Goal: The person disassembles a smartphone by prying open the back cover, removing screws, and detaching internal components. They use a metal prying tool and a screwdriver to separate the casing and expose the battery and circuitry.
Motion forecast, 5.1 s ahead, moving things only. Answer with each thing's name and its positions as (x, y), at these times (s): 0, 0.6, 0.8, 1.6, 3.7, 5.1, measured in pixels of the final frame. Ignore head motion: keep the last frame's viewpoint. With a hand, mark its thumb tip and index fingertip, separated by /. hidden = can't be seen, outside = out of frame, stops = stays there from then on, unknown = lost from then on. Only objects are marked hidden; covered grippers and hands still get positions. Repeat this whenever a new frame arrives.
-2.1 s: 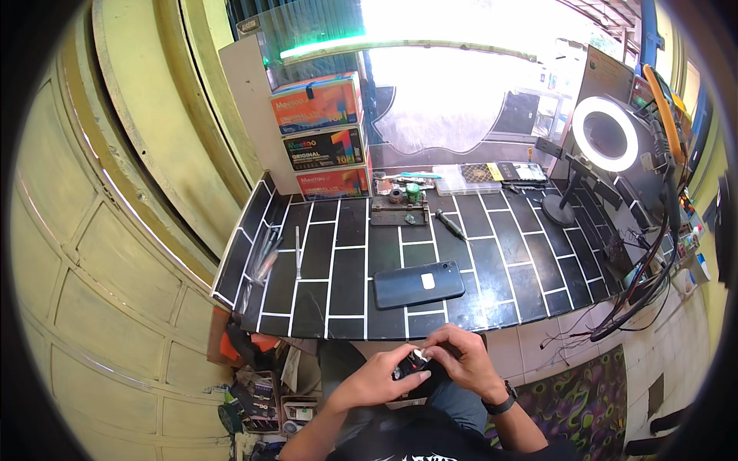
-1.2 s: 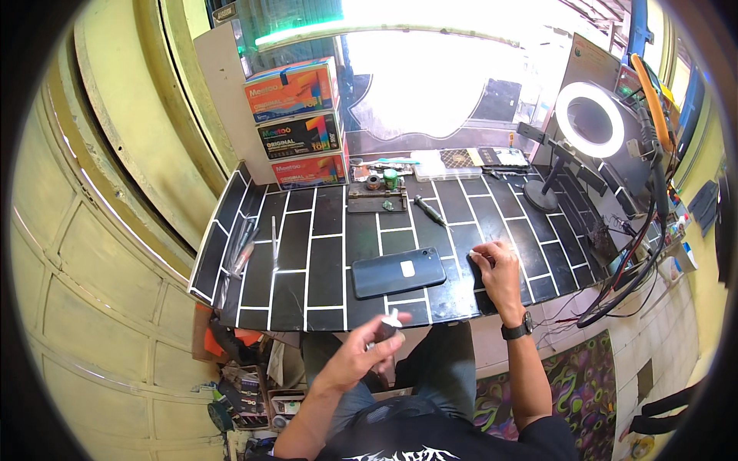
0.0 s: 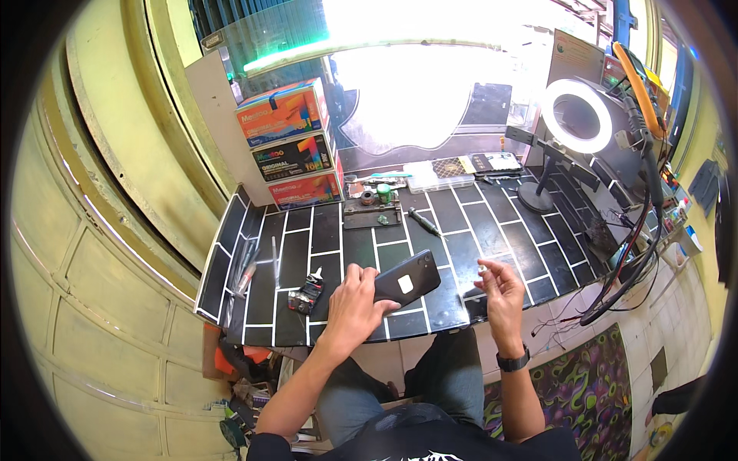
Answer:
dark smartphone: (401, 284) (394, 304) (394, 290) (363, 292) (373, 293) (378, 305)
small white glue cap: (482, 270) (440, 309) (433, 312) (419, 316) (434, 282) (429, 276)
left hand: (397, 306)/(373, 277) (361, 305)/(373, 289) (368, 303)/(343, 263) (365, 288)/(360, 270) (382, 291)/(373, 276) (397, 296)/(390, 284)
right hand: (483, 270)/(477, 261) (446, 309)/(430, 309) (435, 314)/(420, 308) (421, 317)/(416, 308) (438, 285)/(443, 275) (414, 343)/(408, 337)

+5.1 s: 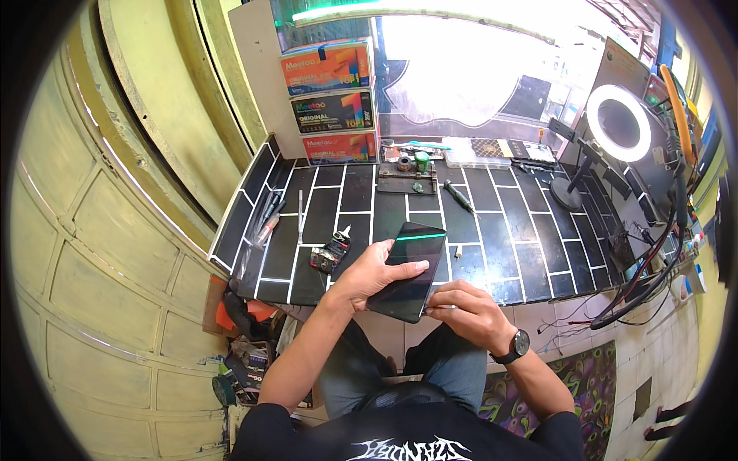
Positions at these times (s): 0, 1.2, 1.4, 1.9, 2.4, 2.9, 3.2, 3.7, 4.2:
dark smartphone: (408, 272) (366, 268) (334, 292) (300, 317) (339, 293) (403, 291) (400, 291) (390, 288) (387, 284)
silver metal prying knife: (300, 216) (300, 216) (300, 216) (306, 211) (416, 209) (511, 332) (509, 325) (502, 315) (495, 310)
small SIM card tray: (430, 307) hidden hidden (493, 254) stops
left hand: (427, 265)/(418, 253) (371, 262)/(362, 246) (341, 289)/(328, 269) (301, 313)/(293, 299) (347, 291)/(334, 270) (412, 286)/(397, 270) (409, 290)/(390, 272) (397, 281)/(379, 266) (396, 278)/(376, 261)
right hand: (437, 317)/(432, 310) (485, 250)/(486, 245) (416, 231)/(416, 226) (299, 227)/(316, 222) (397, 222)/(398, 231) (471, 331)/(474, 322) (466, 328)/(469, 321) (456, 316)/(466, 311) (445, 312)/(448, 308)

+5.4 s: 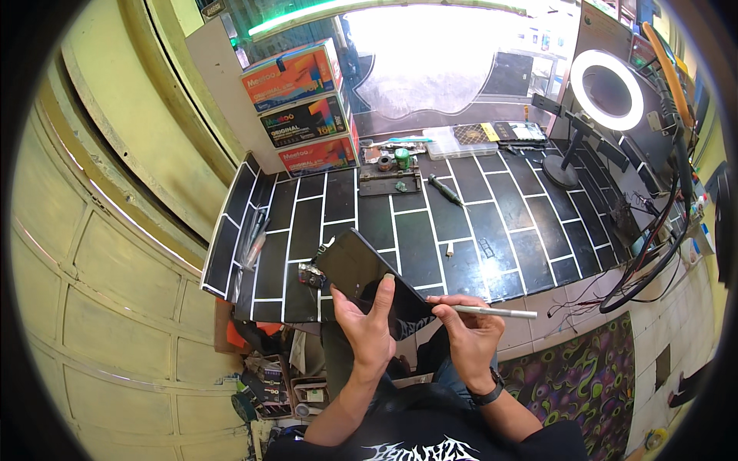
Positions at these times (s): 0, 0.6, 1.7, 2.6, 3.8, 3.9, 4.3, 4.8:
dark smartphone: (372, 284) (376, 291) (385, 302) (398, 306) (406, 324) (407, 324) (409, 325) (409, 334)
silver metal prying knife: (483, 310) (486, 330) (486, 315) (484, 321) (490, 309) (489, 311) (479, 339) (483, 311)
left hand: (386, 279)/(355, 259) (391, 287)/(351, 266) (402, 301)/(362, 275) (417, 309)/(383, 280) (427, 329)/(399, 294) (429, 329)/(401, 295) (433, 334)/(401, 303) (410, 313)/(399, 311)

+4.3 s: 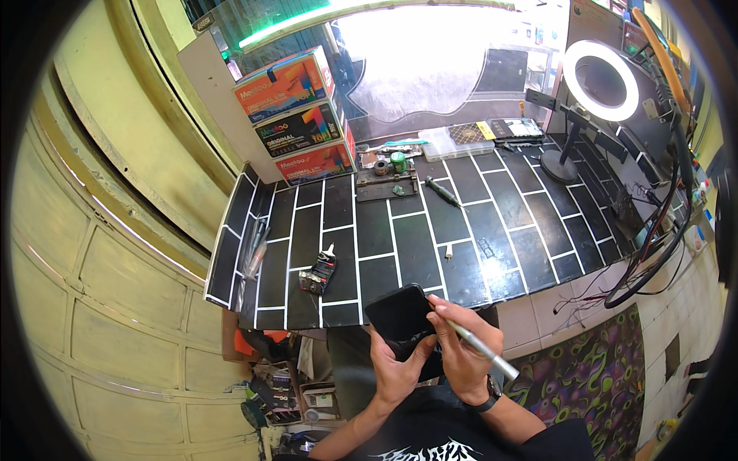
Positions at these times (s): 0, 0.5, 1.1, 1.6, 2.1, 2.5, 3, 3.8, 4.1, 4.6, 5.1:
dark smartphone: (411, 328) (411, 337) (418, 335) (413, 295) (401, 225) (395, 232) (398, 237) (402, 235) (406, 235) stops
silver metal prying knife: (476, 342) (481, 313) (501, 293) (506, 247) (480, 155) (470, 166) (469, 172) (472, 152) (453, 160) (444, 176) (430, 144)
left hand: (435, 337)/(402, 307) (411, 317)/(401, 315) (430, 313)/(411, 311) (432, 273)/(415, 264) (418, 196)/(408, 192) (413, 212)/(397, 208) (413, 219)/(398, 218) (421, 223)/(402, 217) (423, 227)/(405, 215) (424, 224)/(405, 213) (427, 226)/(409, 211)
right hand: (432, 316)/(439, 304) (441, 307)/(442, 297) (460, 294)/(462, 284) (465, 251)/(465, 242) (446, 169)/(442, 166) (439, 183)/(438, 181) (441, 192)/(438, 188) (444, 181)/(441, 176) (418, 194)/(414, 184) (409, 201)/(403, 188) (406, 183)/(405, 180)

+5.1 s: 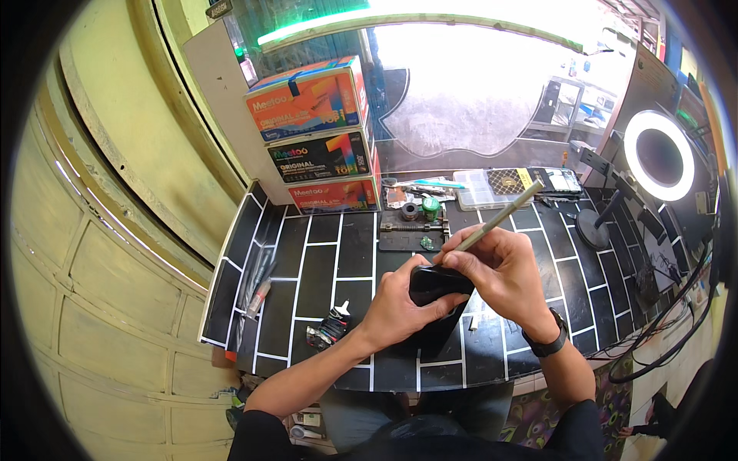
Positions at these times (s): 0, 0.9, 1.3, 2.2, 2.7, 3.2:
dark smartphone: (438, 307) (436, 312) (429, 318) (412, 313) (412, 317) (416, 327)
silver metal prying knife: (490, 224) (537, 308) stops
left hand: (460, 301)/(442, 279) (465, 294)/(447, 278) (454, 257)/(443, 249) (398, 274)/(373, 270) (410, 280)/(354, 289) (422, 291)/(358, 296)
right hand: (449, 256)/(446, 250) (513, 298)/(534, 285) (473, 294)/(468, 278) (470, 340)/(469, 313) (467, 338)/(468, 319) (481, 334)/(481, 312)

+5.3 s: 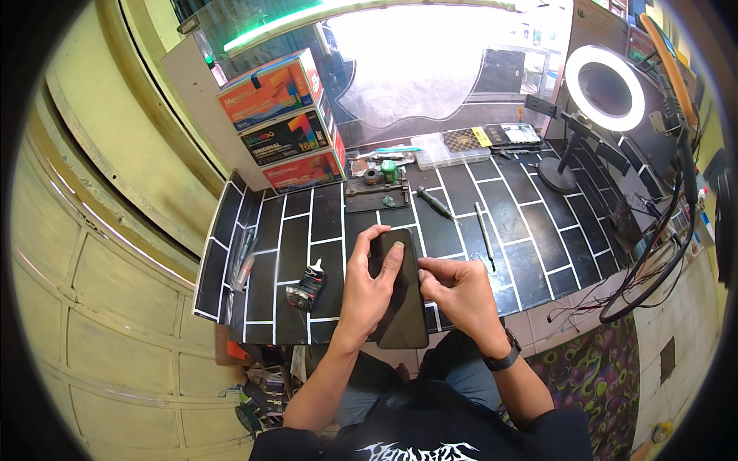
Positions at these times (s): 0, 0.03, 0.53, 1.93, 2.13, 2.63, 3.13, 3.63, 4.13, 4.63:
dark smartphone: (398, 288) (398, 289) (399, 294) (377, 257) (379, 260) (384, 264) (383, 260) (378, 250) (400, 258) (406, 261)
left hand: (400, 246)/(390, 230) (402, 248)/(391, 231) (409, 254)/(400, 233) (405, 258)/(352, 229) (408, 259)/(354, 233) (411, 264)/(352, 242) (407, 264)/(357, 240) (407, 282)/(332, 204) (419, 308)/(364, 215) (419, 314)/(368, 227)
right hand: (421, 275)/(419, 262) (422, 274)/(419, 260) (426, 251)/(419, 234) (433, 290)/(419, 264) (437, 290)/(418, 263) (429, 295)/(424, 260) (429, 295)/(424, 268) (432, 290)/(420, 252) (427, 240)/(422, 211) (437, 239)/(431, 220)

